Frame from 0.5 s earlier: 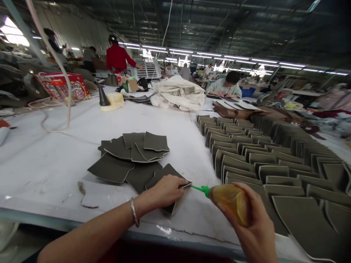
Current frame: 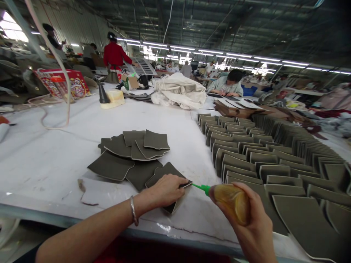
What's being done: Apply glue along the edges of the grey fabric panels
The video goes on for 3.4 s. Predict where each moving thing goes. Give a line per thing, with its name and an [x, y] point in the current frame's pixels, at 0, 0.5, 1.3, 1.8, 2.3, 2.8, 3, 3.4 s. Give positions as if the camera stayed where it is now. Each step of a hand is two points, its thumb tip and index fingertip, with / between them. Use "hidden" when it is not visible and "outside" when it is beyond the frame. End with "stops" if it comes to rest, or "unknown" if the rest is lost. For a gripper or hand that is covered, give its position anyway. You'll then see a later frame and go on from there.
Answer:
glue bottle with green nozzle: [228, 199] [226, 203] [225, 212] [225, 214] [222, 221] [220, 221] [224, 212] [228, 205]
right hand: [221, 200]/[232, 185] [222, 202]/[232, 188] [223, 208]/[230, 193] [221, 216]/[228, 200] [221, 219]/[227, 204] [221, 216]/[228, 201] [223, 212]/[230, 198] [223, 207]/[233, 193]

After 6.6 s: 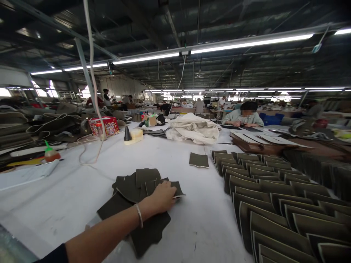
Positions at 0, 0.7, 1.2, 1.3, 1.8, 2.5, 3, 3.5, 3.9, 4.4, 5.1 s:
grey fabric panel: [171, 190] [181, 257] [175, 245] [175, 246] [173, 242] [172, 239] [172, 240] [173, 242] [173, 243] stops
left hand: [178, 202]/[175, 196] outside/[192, 252] outside/[194, 250] outside/[192, 253] outside/[190, 254] [182, 256]/[197, 243] [184, 259]/[198, 244] [184, 261]/[198, 243] [183, 260]/[196, 243] stops

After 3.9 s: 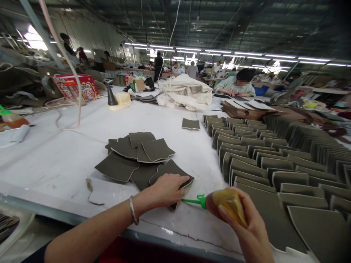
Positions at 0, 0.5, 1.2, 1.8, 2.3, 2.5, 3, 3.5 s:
glue bottle with green nozzle: [225, 205] [224, 208] [219, 215] [228, 201] [232, 203] [225, 201] [228, 193] [221, 211]
right hand: [222, 201]/[229, 188] [220, 209]/[226, 195] [218, 213]/[224, 197] [222, 203]/[231, 189] [227, 204]/[235, 190] [221, 200]/[230, 186] [224, 193]/[234, 182] [219, 211]/[225, 196]

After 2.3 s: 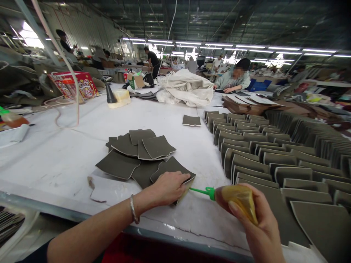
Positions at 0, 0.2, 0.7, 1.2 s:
glue bottle with green nozzle: [235, 199] [228, 197] [231, 189] [224, 208]
right hand: [230, 201]/[238, 186] [223, 196]/[232, 183] [226, 190]/[236, 178] [221, 207]/[228, 192]

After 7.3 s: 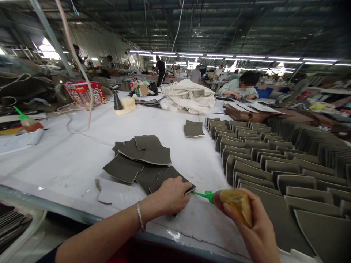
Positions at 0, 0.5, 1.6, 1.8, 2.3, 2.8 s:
glue bottle with green nozzle: [232, 204] [229, 212] [224, 225] [226, 218] [232, 210] [232, 204]
right hand: [227, 204]/[236, 190] [226, 209]/[231, 196] [223, 222]/[228, 208] [225, 218]/[231, 204] [227, 209]/[237, 197] [229, 207]/[239, 194]

